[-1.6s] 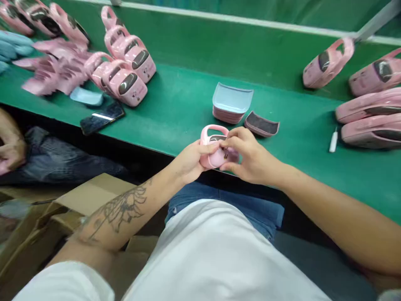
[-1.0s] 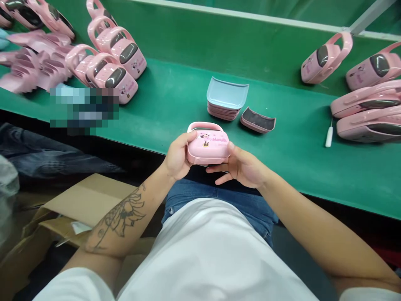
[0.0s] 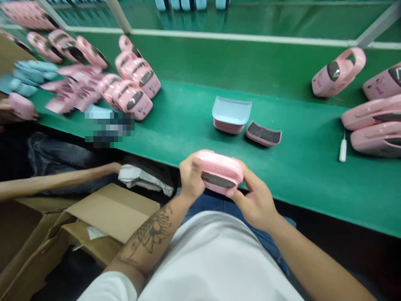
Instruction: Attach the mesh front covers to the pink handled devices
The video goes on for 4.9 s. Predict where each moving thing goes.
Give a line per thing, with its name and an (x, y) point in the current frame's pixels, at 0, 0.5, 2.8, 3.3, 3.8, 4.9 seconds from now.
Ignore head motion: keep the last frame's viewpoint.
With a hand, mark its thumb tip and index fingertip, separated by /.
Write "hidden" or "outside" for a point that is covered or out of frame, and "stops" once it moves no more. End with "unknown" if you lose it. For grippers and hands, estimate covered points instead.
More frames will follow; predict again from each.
pink handled device: (217, 172) (308, 139) (329, 77) stops
pink handled device: (128, 46) (128, 46) hidden (177, 113) (185, 131) (223, 167)
pink cover with black mesh lining: (263, 133) (263, 133) (232, 168) (239, 163) (239, 165) (241, 178)
left hand: (194, 162)/(213, 158) (254, 144)/(259, 134) unknown
right hand: (227, 192)/(231, 162) (316, 142)/(312, 142) (248, 175)/(226, 162) (261, 156)/(234, 151) (261, 162)/(238, 151) (227, 190)/(237, 156)

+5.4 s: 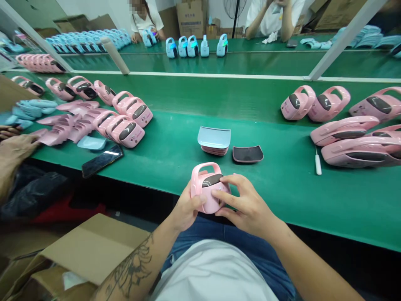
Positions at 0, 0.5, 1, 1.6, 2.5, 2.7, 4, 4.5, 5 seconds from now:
pink handled device: (209, 189) (207, 188) (215, 194) (211, 189) (197, 200) (197, 200) (347, 113) (279, 88) (299, 75)
left hand: (207, 196)/(208, 173) (211, 190)/(210, 172) (219, 189)/(222, 169) (200, 175)/(210, 169) (168, 174)/(193, 177) (170, 171)/(195, 174) (181, 137)/(181, 133) (197, 147)/(196, 139) (199, 151)/(197, 140)
right hand: (218, 208)/(210, 193) (217, 202)/(212, 188) (220, 210)/(215, 188) (228, 185)/(212, 185) (202, 216)/(212, 183) (203, 213)/(213, 181) (299, 130)/(296, 133) (269, 99)/(282, 99) (276, 113)/(276, 110)

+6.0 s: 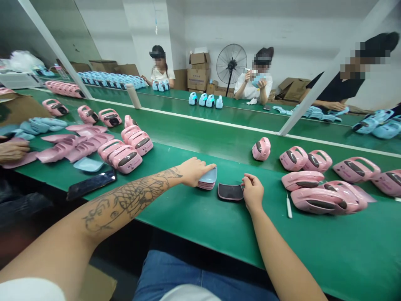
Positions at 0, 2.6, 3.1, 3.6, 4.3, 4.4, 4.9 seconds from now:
pink cover with black mesh lining: (231, 192) (231, 192) (229, 194) (223, 172) (199, 174) (199, 174) (201, 175)
light blue curved cover: (209, 175) (96, 167) (91, 164) stops
left hand: (198, 181)/(215, 166) (87, 167)/(87, 164) (177, 186)/(174, 176) (186, 173)/(195, 165) (190, 171)/(198, 164) (190, 171)/(198, 164) (187, 166)/(200, 168)

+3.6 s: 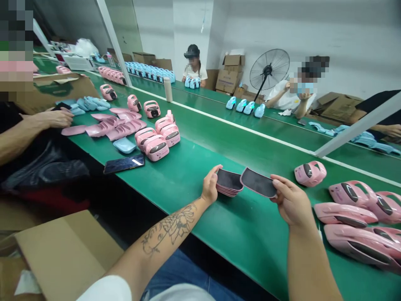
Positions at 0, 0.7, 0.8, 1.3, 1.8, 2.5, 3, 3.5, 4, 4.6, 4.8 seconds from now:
pink cover with black mesh lining: (259, 183) (230, 178) (231, 178) (231, 180) (245, 183) (248, 185) (244, 186) (242, 187) (249, 184) (248, 183) (249, 187)
stack of pink mesh covers: (229, 183) (230, 186) (230, 187) (229, 188) (236, 189) (237, 190) (234, 191) (236, 195) (243, 192) stops
left hand: (214, 173)/(222, 167) (219, 172)/(226, 167) (220, 173)/(226, 167) (215, 167)/(226, 171) (219, 174)/(228, 168) (224, 178)/(228, 167) (225, 178)/(229, 174) (223, 174)/(231, 177) (230, 176)/(235, 172) (235, 184)/(236, 173) (231, 190)/(234, 170)
right hand: (273, 181)/(269, 178) (247, 174)/(242, 173) (248, 174)/(240, 172) (252, 182)/(238, 176) (264, 185)/(243, 180) (260, 186)/(246, 180) (255, 186)/(245, 178) (260, 186)/(246, 179) (262, 177)/(252, 175) (263, 179)/(261, 178) (264, 187)/(262, 186)

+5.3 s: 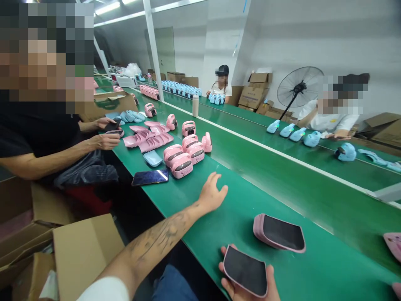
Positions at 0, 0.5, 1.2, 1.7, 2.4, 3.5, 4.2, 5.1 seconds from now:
pink handled device: (207, 143) (210, 138) (223, 223) (227, 237) (248, 279) (251, 284) (249, 267) (243, 258)
pink cover with black mesh lining: (245, 271) (246, 263) outside outside outside hidden hidden hidden
left hand: (225, 186)/(222, 175) (219, 133)/(213, 133) (223, 226)/(216, 231) (238, 263)/(233, 220) outside/(255, 258) outside/(258, 263) (260, 281)/(260, 253) (238, 243)/(246, 244)
right hand: (271, 259)/(238, 248) (261, 255)/(240, 240) outside/(261, 276) outside/(276, 277) outside/(265, 271) outside/(272, 293) outside/(267, 262) (247, 292)/(254, 261)

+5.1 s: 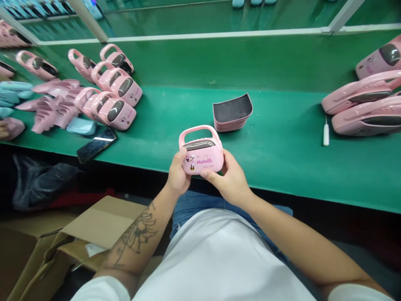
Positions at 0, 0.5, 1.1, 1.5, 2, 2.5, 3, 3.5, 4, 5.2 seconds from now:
pink handled device: (201, 153) (209, 164) (220, 174) (229, 168) (230, 167) (251, 167) (271, 167) (266, 163) (277, 64) (302, 20)
left hand: (184, 143)/(198, 142) (212, 184)/(210, 147) (233, 199)/(227, 155) (239, 192)/(235, 156) (230, 193)/(232, 157) (238, 187)/(240, 150) (256, 185)/(257, 153) (252, 179)/(256, 150) (180, 139)/(186, 137) (236, 126)/(250, 119)
right hand: (200, 169)/(208, 149) (215, 181)/(221, 148) (228, 189)/(228, 153) (237, 185)/(234, 154) (233, 191)/(236, 152) (272, 179)/(271, 155) (260, 180)/(275, 154) (268, 173)/(276, 152) (265, 68)/(287, 60) (289, 102)/(246, 119)

